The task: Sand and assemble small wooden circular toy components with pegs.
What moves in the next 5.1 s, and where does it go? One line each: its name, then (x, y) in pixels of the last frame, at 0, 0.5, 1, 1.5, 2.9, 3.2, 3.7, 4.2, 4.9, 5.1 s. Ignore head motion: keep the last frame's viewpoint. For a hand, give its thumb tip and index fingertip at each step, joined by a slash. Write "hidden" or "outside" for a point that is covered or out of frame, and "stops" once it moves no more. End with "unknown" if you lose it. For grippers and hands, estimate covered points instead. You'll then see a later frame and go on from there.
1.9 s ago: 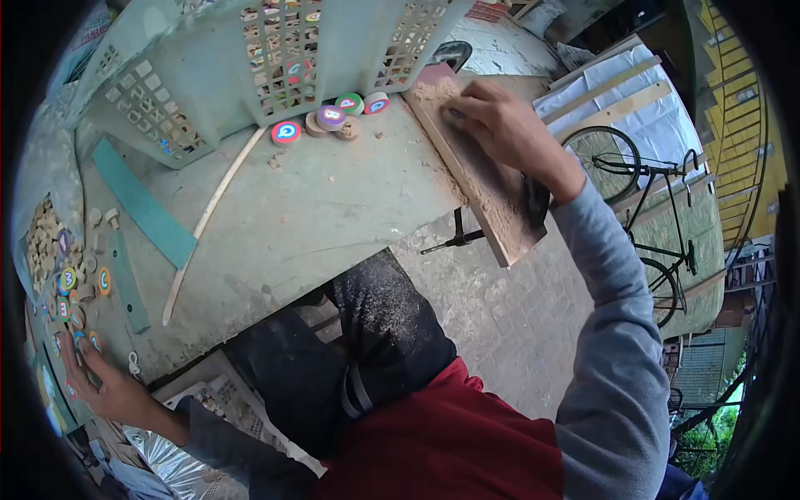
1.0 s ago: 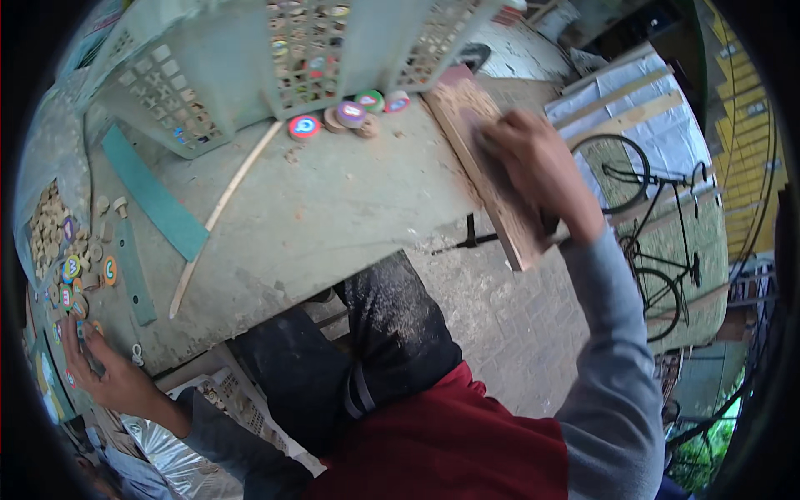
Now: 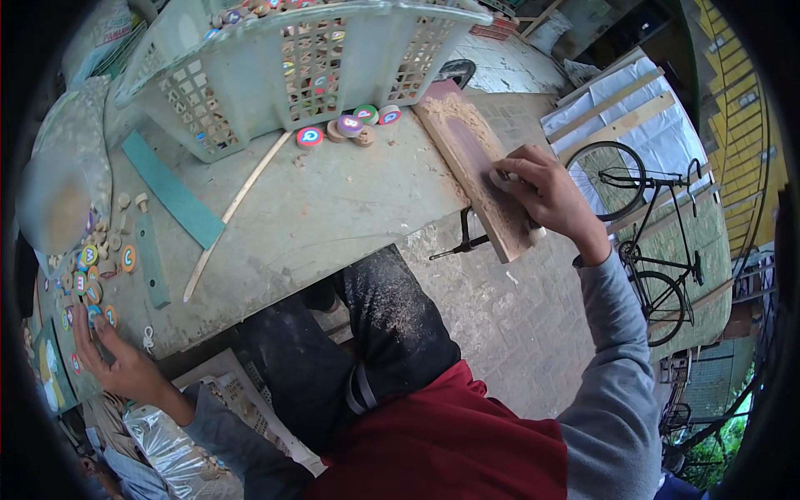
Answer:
wooden disc with center hole: (501, 176) (352, 276) hidden hidden hidden hidden hidden hidden hidden hidden
pink-red wooden disc with blue letter patch: (389, 115) (389, 115) (389, 115) (389, 115) (470, 131) (478, 156) (488, 176) (496, 184) (470, 146) (455, 130)
left hand: (95, 316)/(81, 304) (282, 324)/(259, 286) (152, 334)/(134, 321) (79, 335)/(72, 324) (106, 304)/(94, 285) (104, 303)/(92, 286) (102, 308)/(92, 292) (99, 313)/(89, 296) stops
right hand: (507, 182)/(495, 163) (374, 264)/(323, 242) (352, 325)/(306, 304) (383, 316)/(352, 307) (471, 123)/(477, 124) (488, 142)/(484, 138) (497, 182)/(484, 168) (507, 190)/(492, 174) (482, 152)/(468, 141) (462, 136)/(450, 123)

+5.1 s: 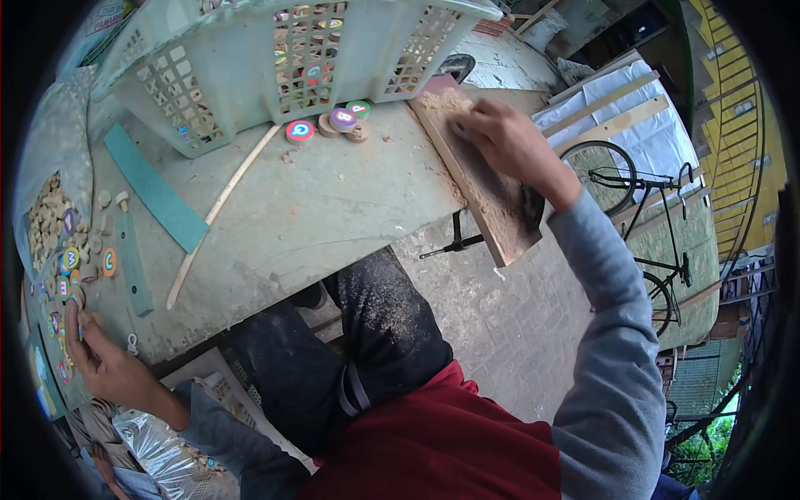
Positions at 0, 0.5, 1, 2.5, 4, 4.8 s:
pink-red wooden disc with blue letter patch: (460, 126) (452, 116) (450, 114) (300, 329) hidden hidden
white plastic basket of wooden discs with clear lining: (185, 450) (185, 450) (185, 450) (185, 450) (185, 450) (169, 451)
left hand: (80, 317)/(72, 303) (80, 316)/(73, 300) (80, 313)/(71, 297) (280, 333)/(251, 292) (100, 304)/(77, 279) (183, 419)/(168, 426)
right hand: (467, 133)/(456, 119) (461, 123)/(446, 110) (461, 123)/(452, 112) (329, 306)/(290, 276) (459, 237)/(461, 235) (380, 95)/(363, 87)

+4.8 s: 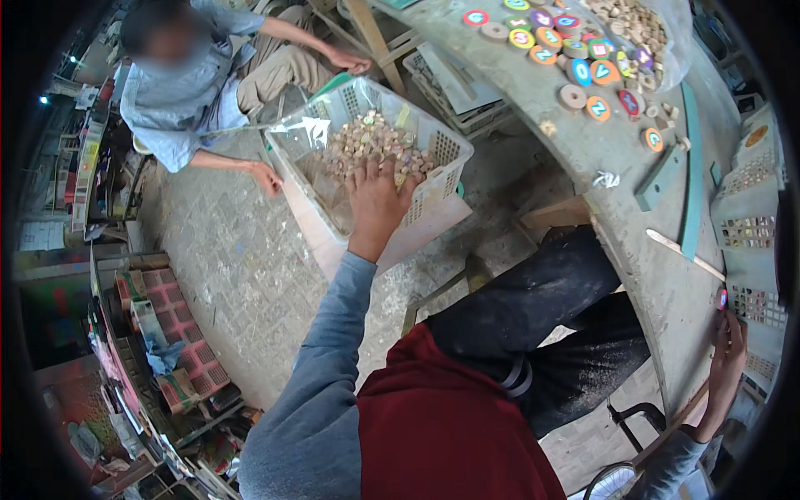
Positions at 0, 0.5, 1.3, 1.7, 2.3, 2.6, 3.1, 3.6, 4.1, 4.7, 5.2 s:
purple wooden letter disc: hidden hidden hidden hidden (690, 423) (715, 391) (719, 387) (716, 391) (710, 400) hidden hidden
white plastic basket of wooden discs with clear lining: (369, 156) (358, 179) (358, 180) (388, 177) stops
left hand: (409, 173)/(391, 152) (404, 258)/(394, 242) (403, 246)/(388, 226) (491, 186)/(507, 178) (693, 233)/(715, 223) (685, 228)/(710, 218) (679, 244)/(706, 232) (678, 255)/(703, 236) (673, 260)/(699, 245) (686, 297)/(701, 263) (682, 295)/(698, 258)
right hand: (727, 328)/(729, 312) (728, 330)/(731, 312) (732, 346)/(738, 325) (726, 390)/(735, 374) (682, 428)/(691, 414) (708, 394)/(718, 379) (713, 388)/(719, 378) (708, 397)/(713, 388) (705, 403)/(710, 392) (707, 406)/(714, 397) (724, 389)/(733, 380)

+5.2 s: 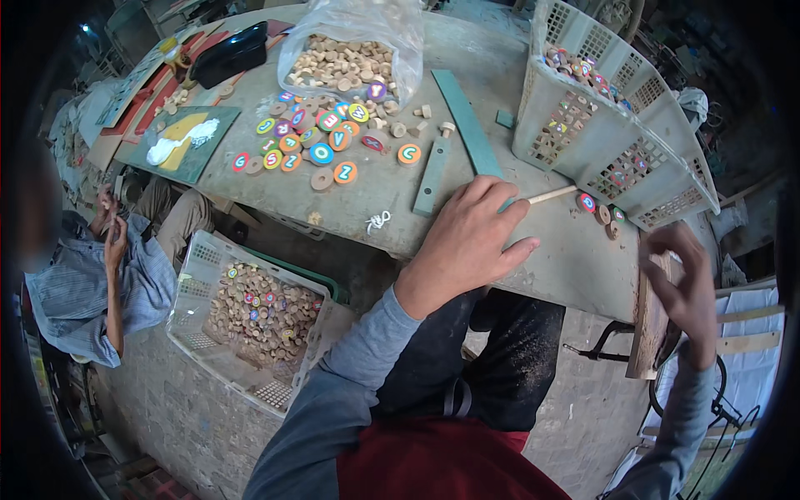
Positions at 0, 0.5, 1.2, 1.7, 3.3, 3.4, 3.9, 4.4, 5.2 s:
red wooden disc with letter Q: (586, 203) (587, 203) (588, 203) (600, 223) (658, 261) (655, 280) (656, 273) (660, 262) (653, 323)
left hand: (531, 243)/(523, 204) (528, 240)/(523, 207) (515, 223)/(515, 208) (518, 227)/(518, 210) (498, 220)/(504, 199) (497, 219)/(503, 197) (497, 218)/(503, 197) (500, 219)/(505, 197) (501, 226)/(510, 202)
right hand: (651, 265)/(654, 250) (379, 87)/(380, 66) (602, 215)/(604, 210) (606, 232)/(605, 215) (660, 273)/(658, 260) (658, 290)/(656, 275) (658, 284)/(657, 270) (658, 272)/(657, 258) (654, 327)/(654, 310)

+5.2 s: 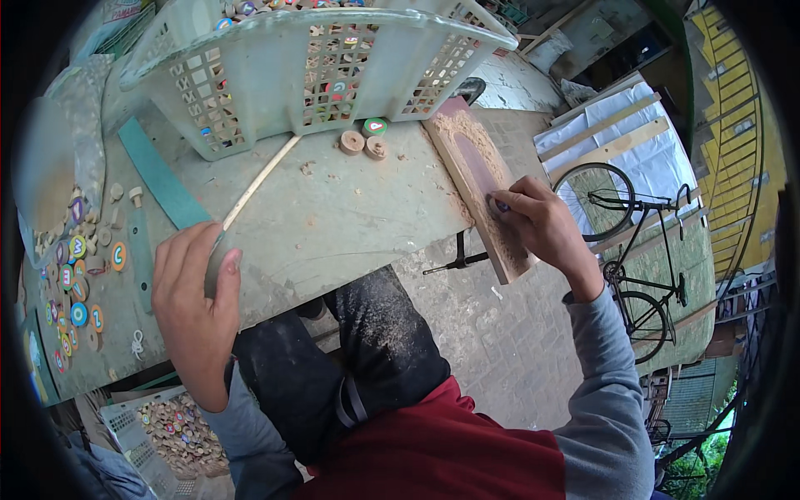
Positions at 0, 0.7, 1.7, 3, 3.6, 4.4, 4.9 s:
red wooden disc with letter Q: (500, 205) (484, 163) (99, 241) hidden hidden hidden hidden
plain-faced wooden disc with hole: (376, 147) (376, 147) hidden (429, 132) (495, 180) (485, 166) (493, 183)
left hand: (227, 254)/(216, 226) (226, 251)/(214, 222) (253, 243)/(236, 224) (240, 250)/(227, 224) (232, 256)/(220, 225) stops
right hand: (505, 207)/(494, 190) (487, 166)/(478, 154) (105, 245)/(103, 224) (425, 130)/(423, 119) (496, 182)/(498, 173) (493, 176)/(487, 164) (495, 184)/(492, 171)

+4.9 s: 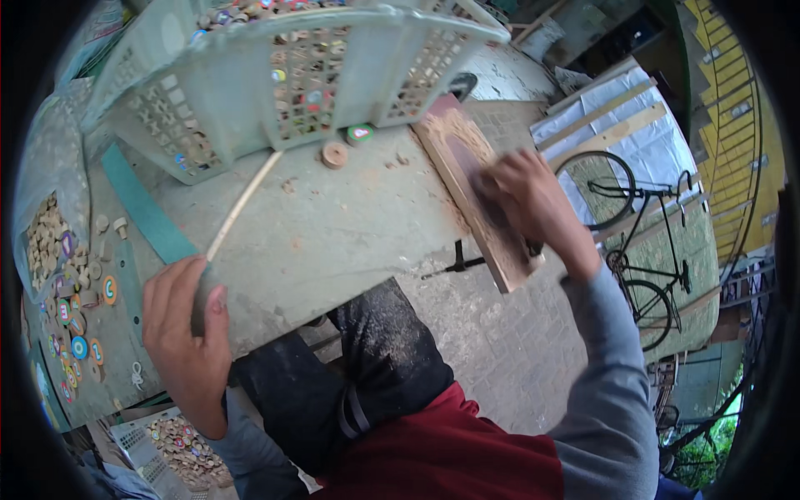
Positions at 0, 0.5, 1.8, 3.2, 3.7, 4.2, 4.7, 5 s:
plain-faced wooden disc with hole: (484, 184) (494, 199) (448, 133) (227, 226) (69, 286) hidden hidden hidden
green wooden letter disc: (360, 132) (360, 132) (360, 132) hidden hidden (349, 129) (369, 131) (380, 132)
right hand: (486, 185)/(482, 170) (495, 199)/(489, 183) (455, 143)/(450, 130) (246, 203)/(231, 201) (78, 264)/(66, 246) (368, 131)/(354, 120) (371, 157)/(366, 138) (383, 153)/(370, 139)

